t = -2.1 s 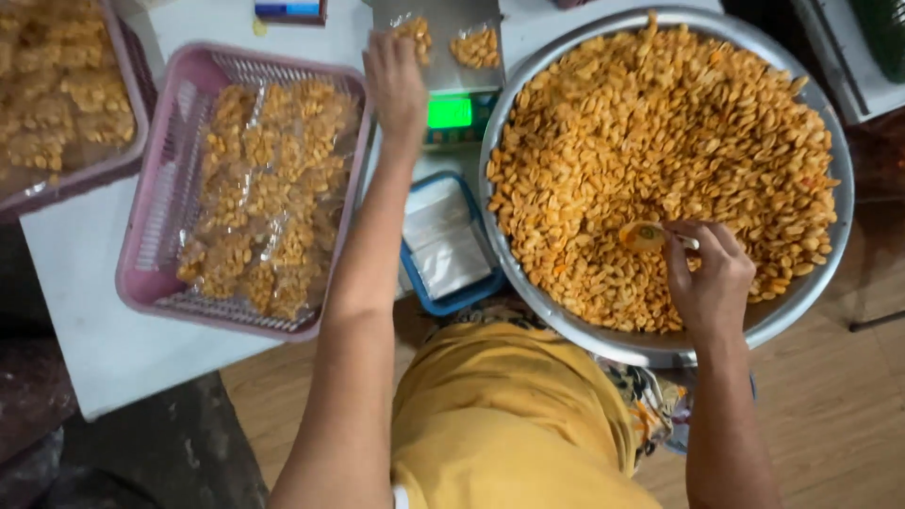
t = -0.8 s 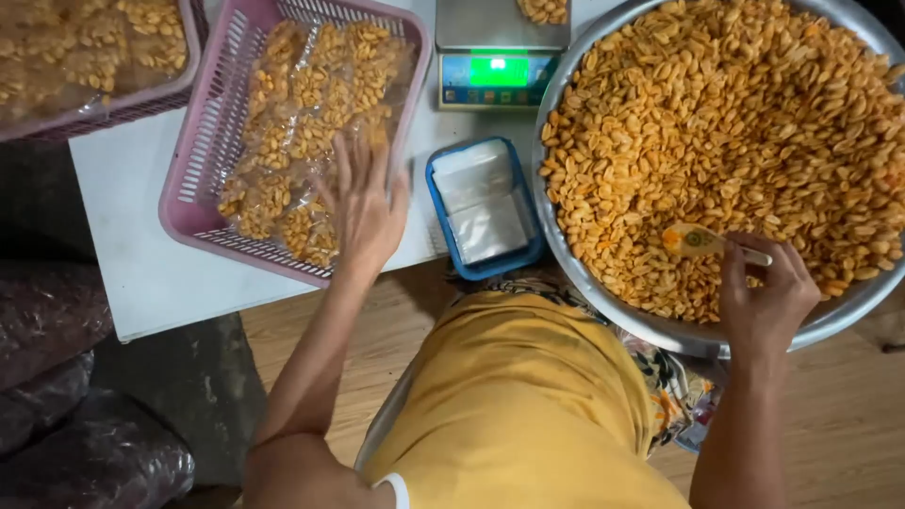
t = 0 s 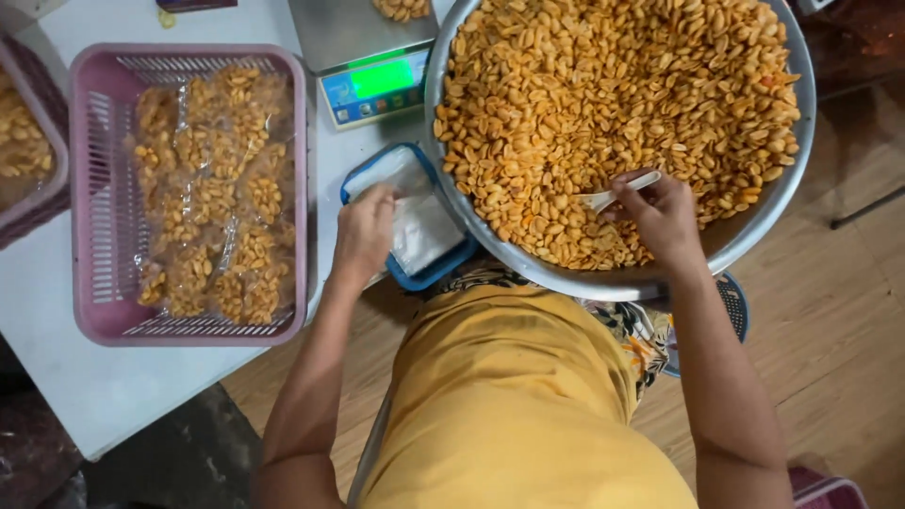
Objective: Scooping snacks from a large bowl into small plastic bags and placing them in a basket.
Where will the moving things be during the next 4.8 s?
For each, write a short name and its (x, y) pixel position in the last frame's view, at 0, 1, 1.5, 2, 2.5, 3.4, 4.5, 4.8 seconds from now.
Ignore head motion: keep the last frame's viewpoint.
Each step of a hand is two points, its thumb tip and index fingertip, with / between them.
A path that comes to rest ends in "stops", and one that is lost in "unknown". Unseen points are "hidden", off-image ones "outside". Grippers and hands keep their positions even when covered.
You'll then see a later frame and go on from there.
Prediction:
white plastic soup spoon: (617, 192) (670, 152) (605, 186) (610, 187) (624, 176) (674, 172) (625, 167) (629, 116)
small clear snack bag: (402, 9) (402, 9) (402, 9) (407, 36) (516, 200) (571, 199) (265, 108) hidden
small clear snack bag: (400, 187) (572, 203) outside (337, 1) stops
left hand: (396, 195)/(406, 196) (575, 200)/(580, 191) (362, 9)/outside (372, 10)/outside (517, 233)/(524, 177) (557, 228)/(577, 182) (311, 126)/(292, 103) (426, 223)/(409, 214)
right hand: (616, 189)/(614, 190) (685, 155)/(680, 150) (625, 172)/(620, 172) (628, 175)/(624, 173) (648, 167)/(645, 166) (710, 151)/(705, 156) (653, 137)/(645, 165) (635, 108)/(633, 112)

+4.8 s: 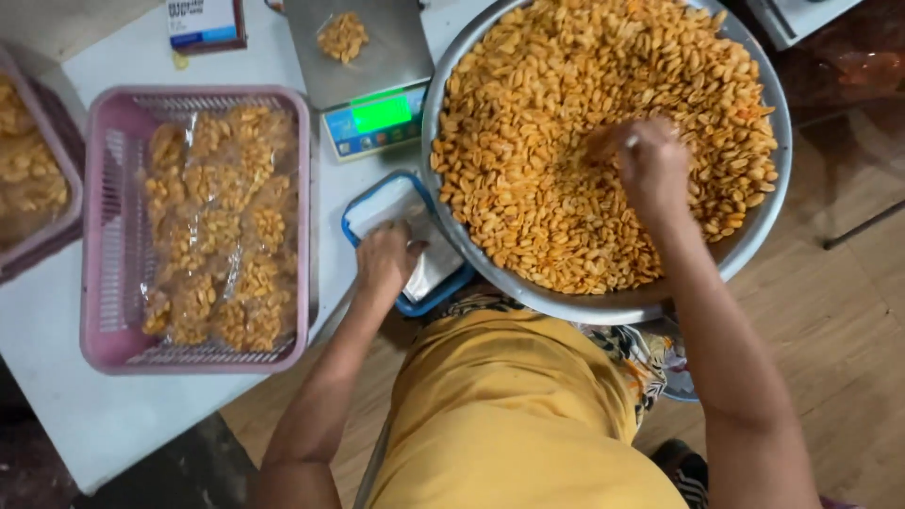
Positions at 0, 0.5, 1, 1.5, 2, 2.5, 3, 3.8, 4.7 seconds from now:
white plastic soup spoon: (617, 143) (610, 192) (619, 178) (671, 161) (615, 200) (602, 198) (657, 173) (633, 169) (632, 109)
small clear snack bag: (342, 37) (342, 37) (342, 37) (342, 37) (342, 37) (354, 67) (556, 225) (551, 287) hidden
small clear snack bag: hidden (454, 241) (555, 219) (571, 215) (415, 41) stops
left hand: (425, 246)/(408, 237) (460, 231)/(467, 208) (566, 225)/(563, 201) (575, 208)/(573, 211) (408, 59)/(405, 51) (321, 46)/(324, 39) (551, 245)/(561, 188) (537, 269)/(543, 260) (433, 258)/(404, 245)
right hand: (622, 135)/(620, 139) (622, 182)/(621, 183) (641, 169)/(632, 169) (701, 146)/(700, 148) (634, 184)/(632, 182) (617, 184)/(614, 185) (690, 161)/(686, 164) (667, 155)/(664, 158) (647, 108)/(636, 108)

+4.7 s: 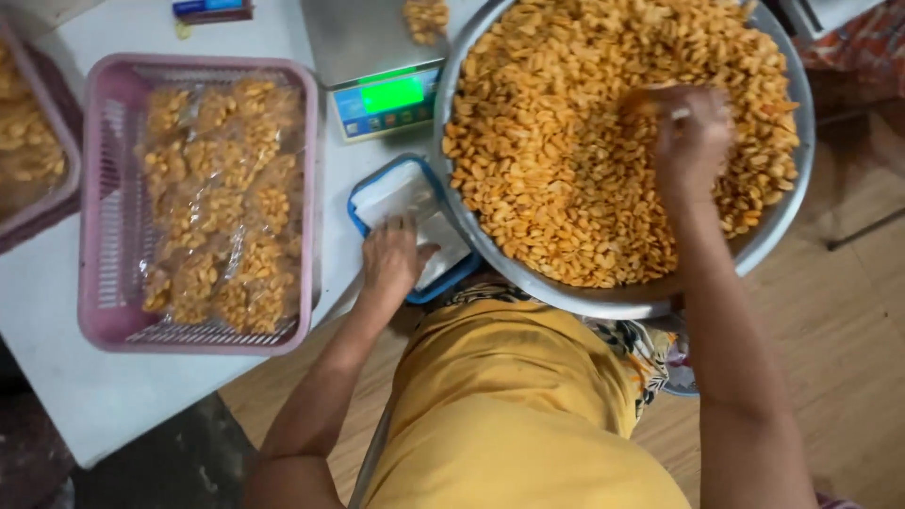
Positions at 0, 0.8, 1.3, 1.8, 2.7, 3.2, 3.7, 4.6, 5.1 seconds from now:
white plastic soup spoon: (653, 105) (640, 178) (652, 171) (680, 176) (632, 213) (685, 188) (636, 221) (650, 182) (705, 170)
small clear snack bag: (424, 18) (424, 18) (424, 18) (424, 18) (222, 183) hidden hidden hidden hidden
small clear snack bag: hidden (526, 208) (591, 197) (496, 73) hidden hidden (354, 20) stops
small clear snack bag: hidden hidden hidden hidden hidden hidden (408, 208) (576, 228) (610, 204)
left hand: (440, 249)/(411, 235) (523, 219)/(524, 216) (580, 218)/(589, 187) (487, 58)/(493, 52) (217, 207)/(226, 204) (423, 246)/(406, 231) (412, 219)/(410, 223) (593, 234)/(600, 199) (617, 220)/(621, 199)
right hand: (669, 103)/(658, 104) (663, 168)/(659, 172) (683, 169)/(669, 170) (713, 162)/(712, 172) (657, 199)/(655, 203) (718, 189)/(703, 178) (635, 217)/(631, 213) (660, 189)/(648, 189) (729, 177)/(719, 173)

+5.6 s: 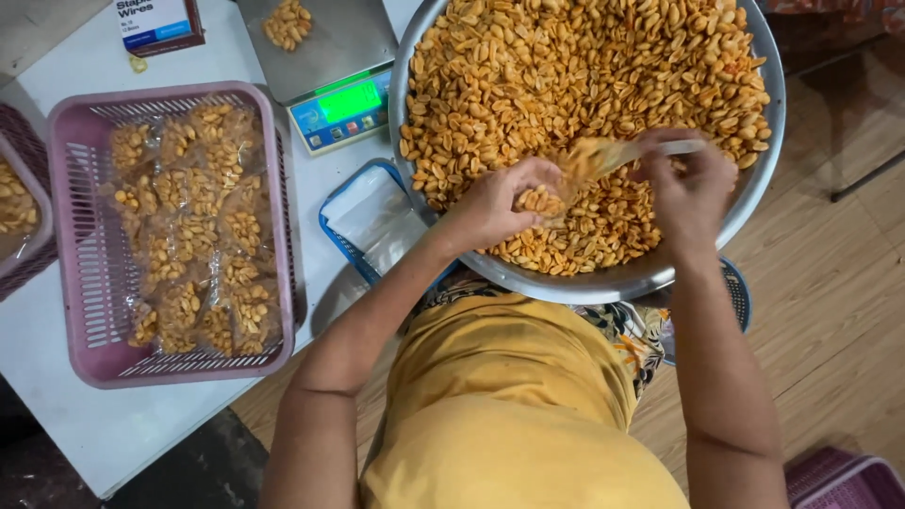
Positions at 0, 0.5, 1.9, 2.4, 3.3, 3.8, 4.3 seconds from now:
white plastic soup spoon: (622, 153) (648, 134) (611, 161) (592, 177) (585, 167) (592, 138) (632, 126)
small clear snack bag: (287, 24) (287, 24) (279, 23) (218, 280) hidden hidden hidden
small clear snack bag: (543, 199) (560, 189) (344, 14) stops
small clear snack bag: hidden hidden hidden hidden (389, 221) (516, 192) (552, 174)
left hand: (539, 222)/(559, 181) (553, 216)/(570, 167) (280, 43)/(283, 37) (245, 273)/(238, 277) (386, 219)/(392, 207) (529, 202)/(520, 178) (548, 208)/(559, 167)
right hand: (647, 151)/(642, 145) (680, 120)/(678, 119) (633, 143)/(630, 150) (610, 155)/(609, 162) (580, 163)/(576, 163) (605, 128)/(604, 123) (657, 108)/(652, 109)

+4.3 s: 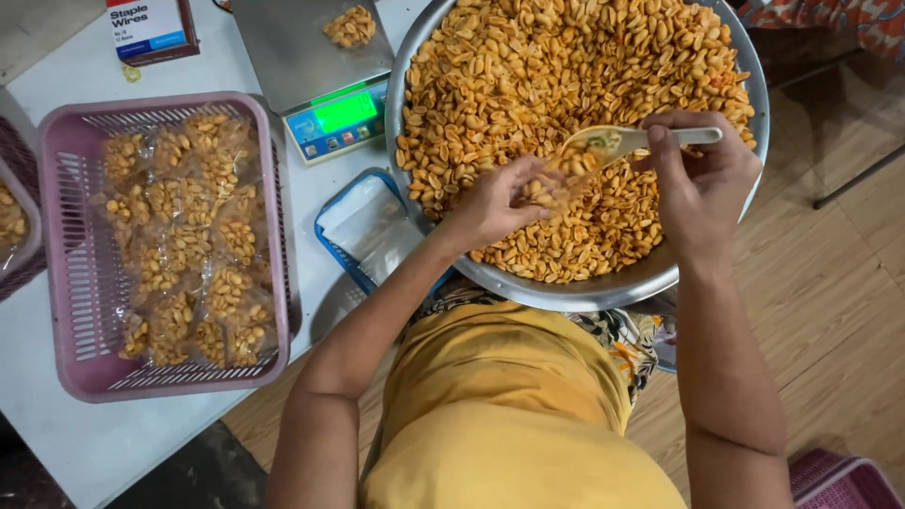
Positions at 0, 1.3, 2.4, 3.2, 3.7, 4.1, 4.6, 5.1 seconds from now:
white plastic soup spoon: (631, 140) (588, 186) (557, 173) (546, 167) (601, 165) (557, 195) (566, 195) (633, 149)
small clear snack bag: (349, 27) (258, 129) hidden hidden hidden hidden hidden hidden
small clear snack bag: (552, 185) (280, 44) (280, 44) (280, 44) (280, 44) (280, 34) (354, 103) (529, 233)
small clear snack bag: hidden hidden (366, 225) (517, 193) (462, 111) (361, 41) stops
left hand: (548, 218)/(558, 178) (227, 118)/(227, 114) (364, 229)/(379, 222) (518, 209)/(521, 175) (470, 112)/(474, 115) (310, 76)/(320, 32) (357, 104)/(327, 82) (527, 252)/(537, 207)
right hand: (655, 123)/(650, 124) (605, 170)/(604, 169) (560, 171)/(556, 171) (563, 172)/(553, 173) (617, 156)/(610, 152) (571, 184)/(569, 181) (586, 180)/(578, 182) (660, 132)/(657, 136)

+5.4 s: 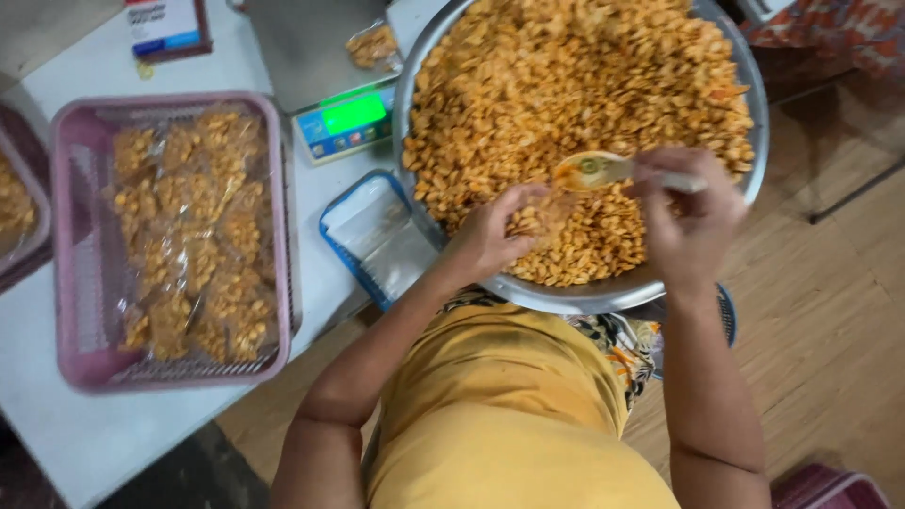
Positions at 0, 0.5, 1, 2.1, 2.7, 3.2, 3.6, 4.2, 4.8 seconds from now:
white plastic soup spoon: (617, 171) (600, 198) (684, 127) (603, 173) (652, 155) (627, 190) (583, 196) (591, 182) (640, 160)
small clear snack bag: (540, 216) (175, 300) hidden hidden hidden hidden hidden hidden hidden
small clear snack bag: (371, 47) (371, 47) (371, 47) (371, 47) (371, 47) (371, 47) (371, 47) (444, 185) (548, 210)
small clear snack bag: hidden hidden hidden (506, 227) (573, 205) (383, 31) (298, 55) stops
left hand: (537, 241)/(545, 189) (199, 301)/(193, 308) (406, 254)/(384, 239) (521, 222)/(520, 211) (564, 224)/(573, 195) (380, 22)/(381, 21) (362, 66)/(370, 68) (431, 170)/(442, 167) (554, 222)/(559, 200)
right hand: (653, 163)/(643, 161) (620, 195)/(612, 187) (694, 136)/(681, 128) (614, 164)/(612, 162) (682, 139)/(679, 138) (656, 176)/(645, 175) (602, 179)/(598, 177) (608, 170)/(606, 167) (675, 145)/(673, 148)

